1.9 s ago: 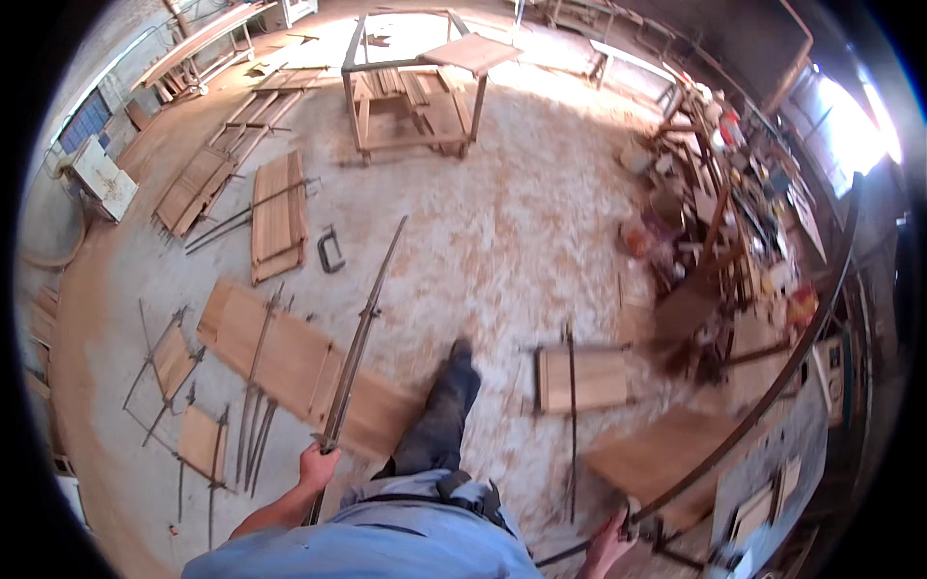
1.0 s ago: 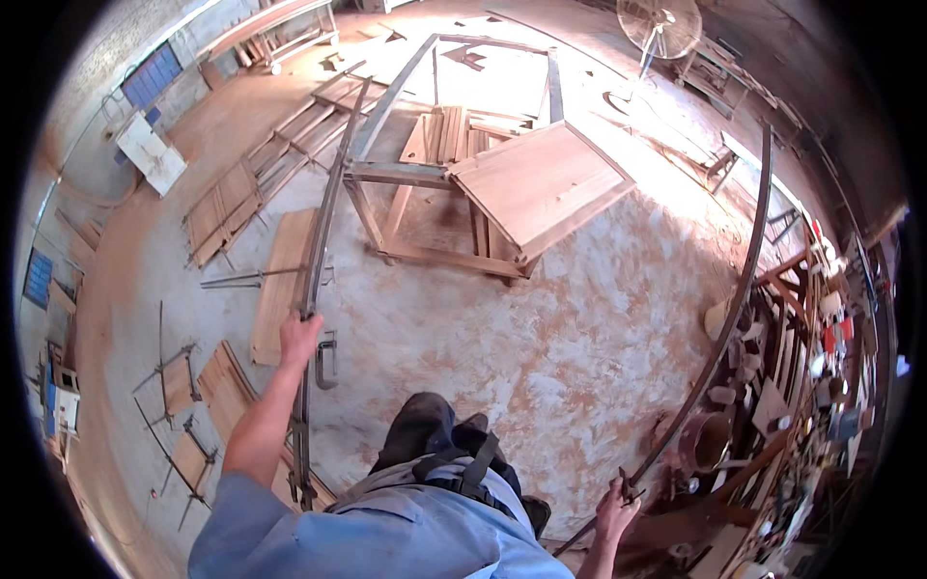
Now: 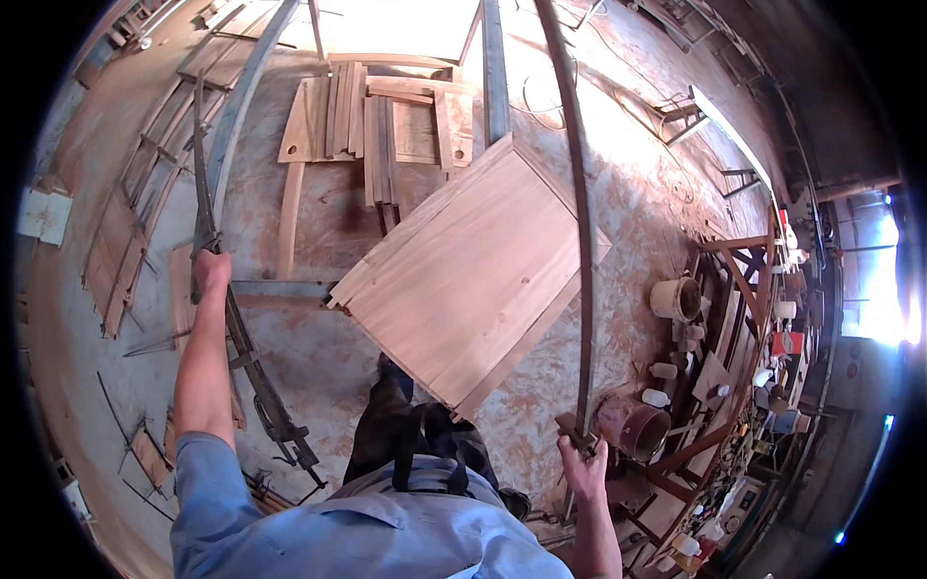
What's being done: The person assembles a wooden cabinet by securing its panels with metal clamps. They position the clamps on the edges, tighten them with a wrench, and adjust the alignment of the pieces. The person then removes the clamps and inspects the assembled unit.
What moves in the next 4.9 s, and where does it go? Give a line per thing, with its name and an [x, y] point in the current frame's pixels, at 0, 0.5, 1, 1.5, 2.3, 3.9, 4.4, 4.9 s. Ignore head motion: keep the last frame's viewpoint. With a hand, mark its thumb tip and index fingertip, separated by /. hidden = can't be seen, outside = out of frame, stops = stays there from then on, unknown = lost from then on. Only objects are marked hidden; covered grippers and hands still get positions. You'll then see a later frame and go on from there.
long slim metal bar clamp: [588, 289] [527, 313] [483, 313] [497, 365] [477, 390] [482, 306] [646, 390] [740, 369]
dark flat steel bar clamp: [220, 289] [235, 278] [299, 355] stops
long rusty metal bar clamp: [217, 261] [225, 252] [237, 301] stops
left hand: [224, 259]/[220, 264] [235, 253]/[225, 257] [323, 292]/[320, 275] [386, 445]/[380, 418] [505, 418]/[503, 390] [406, 201]/[405, 225] [754, 339]/[761, 326] [809, 315]/[804, 332]
right hand: [561, 438]/[559, 438] [534, 408]/[545, 406] [510, 368]/[519, 366] [523, 390]/[527, 384] [513, 419]/[518, 401] [575, 379]/[560, 389] [598, 383]/[599, 395] [648, 384]/[634, 389]

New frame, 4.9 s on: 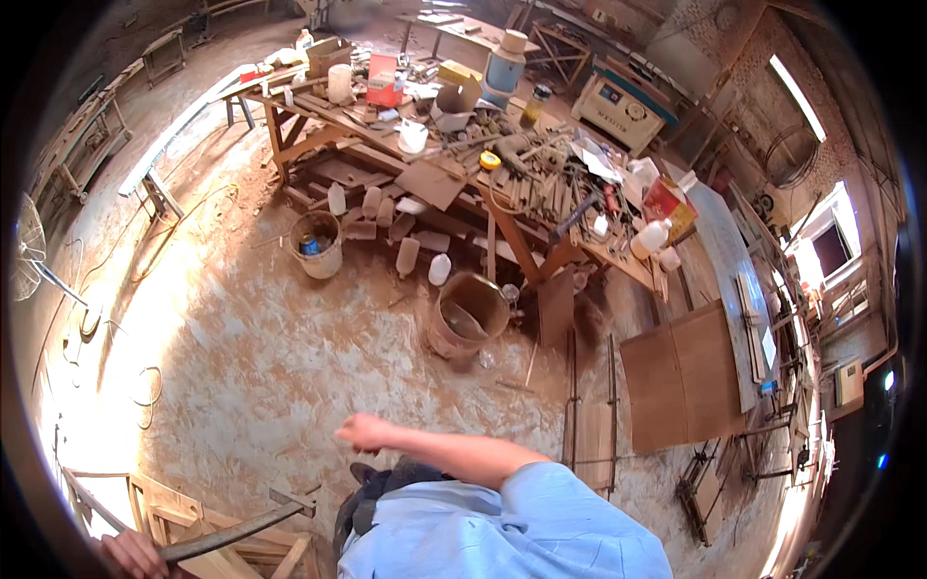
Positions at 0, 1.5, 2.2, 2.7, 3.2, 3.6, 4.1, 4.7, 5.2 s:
long slim metal bar clamp: [203, 546] [164, 510] outside outside outside stops
metal ring wrench: hidden hidden [267, 533] [280, 540] [289, 545] [289, 544] [286, 544] [280, 545] [289, 545]
right hand: [338, 430]/[348, 441] [441, 167]/[448, 179] [288, 539]/[285, 544] [299, 556]/[297, 555] [304, 562]/[309, 562] [305, 561]/[307, 559] [303, 561]/[307, 561] [297, 562]/[309, 564] [305, 564]/[315, 563]

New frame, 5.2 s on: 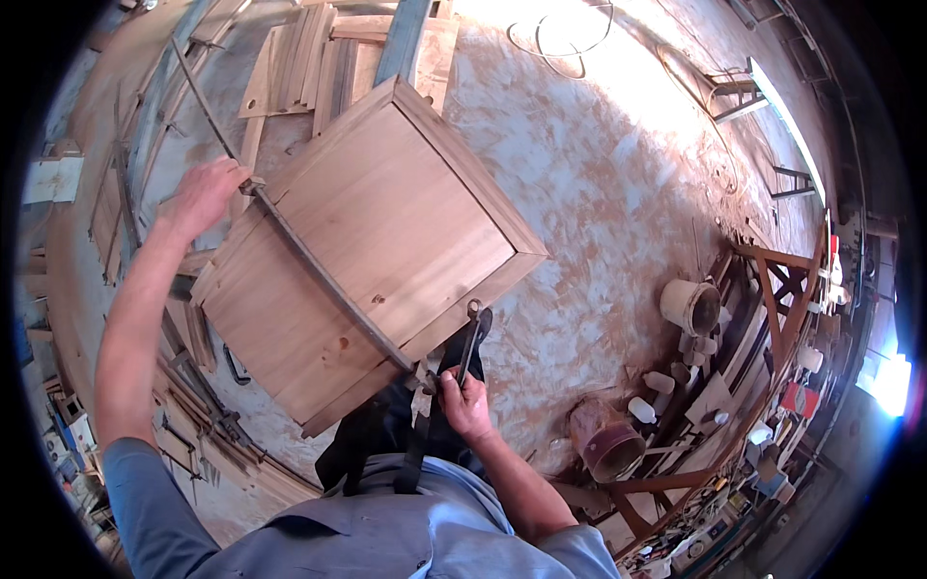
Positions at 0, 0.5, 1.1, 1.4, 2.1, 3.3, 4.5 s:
long slim metal bar clamp: [290, 232] [287, 220] [299, 220] [294, 219] [305, 196] [312, 207] [298, 227]
metal ring wrench: [468, 349] [471, 351] [480, 345] [534, 309] [263, 126] [308, 199] [238, 197]
left hand: [224, 187]/[246, 171] [238, 168]/[247, 184] [261, 170]/[253, 184] [387, 312]/[366, 273] [417, 329]/[403, 286] [412, 323]/[403, 282] [253, 186]/[239, 203]
right hand: [443, 375]/[442, 383] [447, 374]/[445, 384] [456, 371]/[453, 375] [517, 352]/[523, 346] [277, 95]/[276, 104] [321, 220]/[324, 229] [493, 401]/[471, 426]

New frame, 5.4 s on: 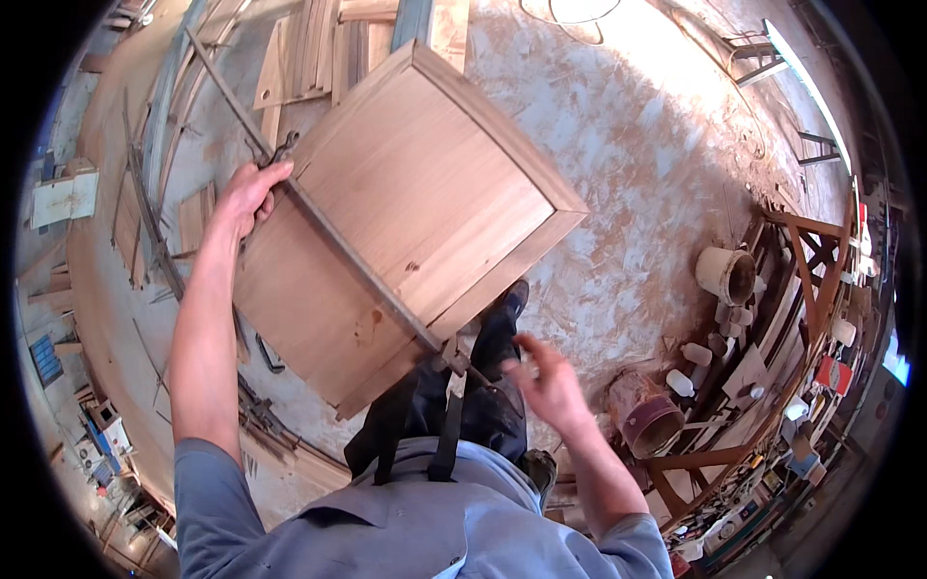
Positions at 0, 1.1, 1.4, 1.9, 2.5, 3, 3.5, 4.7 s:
long slim metal bar clamp: [319, 220] [331, 190] [344, 205] [338, 205] stops
metal ring wrench: [275, 159] [294, 147] [293, 138] [291, 139] [295, 140] stops
left hand: [288, 163]/[276, 184] [307, 146]/[299, 162] [304, 142]/[294, 156] [301, 143]/[292, 159] [306, 144]/[299, 159] [306, 146]/[301, 159] stops
right hand: [502, 371]/[514, 344] [475, 352]/[494, 310] [495, 406]/[510, 363] [502, 376]/[513, 350] [528, 371]/[533, 349] [538, 360]/[521, 365] [548, 339]/[528, 362] [538, 333]/[530, 358]

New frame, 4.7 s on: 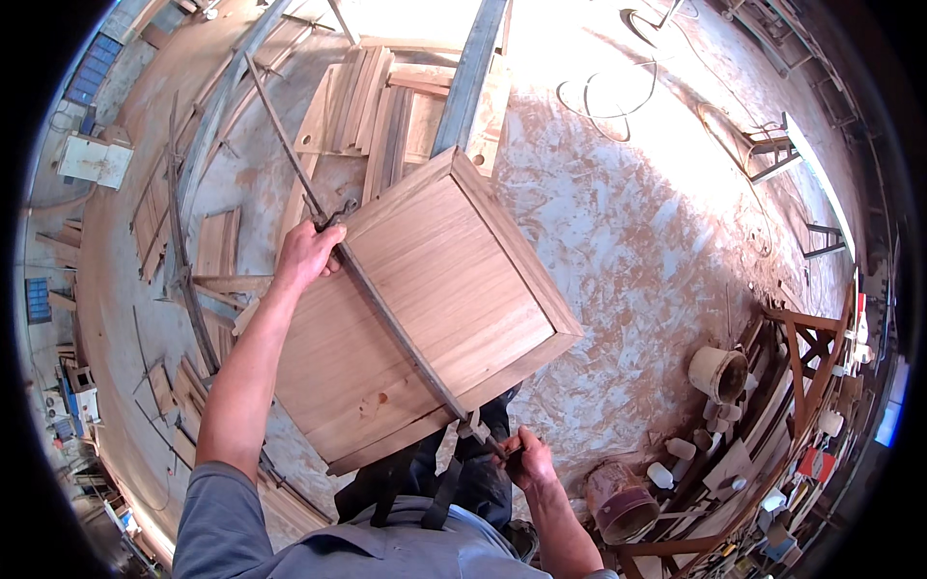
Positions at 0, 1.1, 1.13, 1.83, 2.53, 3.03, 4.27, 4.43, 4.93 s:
dark flat steel bar clamp: [185, 282] [185, 282] [185, 282] [215, 341] [180, 374] [204, 508] outside [363, 555] [431, 566]
metal ring wrench: [333, 221] [393, 411] [400, 412] [510, 438] [560, 468] [555, 559] [477, 530] [514, 495] [586, 430]
left hand: [342, 228]/[332, 240] [401, 402]/[426, 401] [411, 410]/[439, 404] [221, 326]/[213, 328] [174, 345]/[179, 350] [116, 474]/[137, 495] [269, 533]/[288, 538] [297, 518]/[309, 521] [342, 558]/[324, 554]
right hand: [524, 426]/[513, 448] [499, 453]/[493, 448] [480, 458]/[474, 451] [496, 449]/[494, 461] [534, 463]/[529, 486] [502, 562]/[476, 549] [481, 550]/[478, 511] [524, 507]/[514, 463] [604, 440]/[578, 388]

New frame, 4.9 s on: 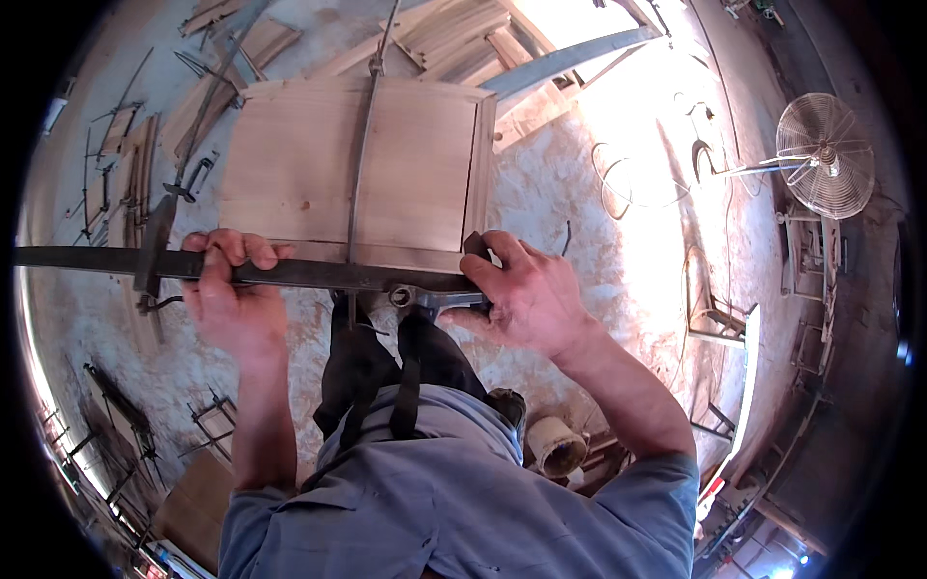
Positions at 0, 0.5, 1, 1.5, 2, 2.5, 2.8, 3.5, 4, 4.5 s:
dark flat steel bar clamp: [290, 271] [193, 385] outside outside outside outside outside [215, 565] [207, 518] [221, 523]
metal ring wrench: [452, 300] [571, 271] [426, 354] [295, 498] [290, 569] [290, 559] [284, 549] [265, 519] [266, 509] [262, 450]
left hand: [214, 249]/[206, 234] [57, 364]/[61, 358] [121, 508]/[111, 477] [170, 556]/[169, 547] [210, 570]/[184, 530] [226, 566]/[195, 521] [226, 563]/[196, 517] [223, 521]/[214, 481] [215, 473]/[230, 466] [199, 469]/[229, 467]
right hand: [459, 319]/[468, 263] [543, 261]/[530, 251] [417, 357]/[407, 364] [294, 505]/[289, 493] [280, 571]/[286, 567] [272, 559]/[280, 556] [269, 550]/[276, 547] [266, 524]/[274, 528] [255, 506]/[266, 516] [254, 456]/[264, 449]

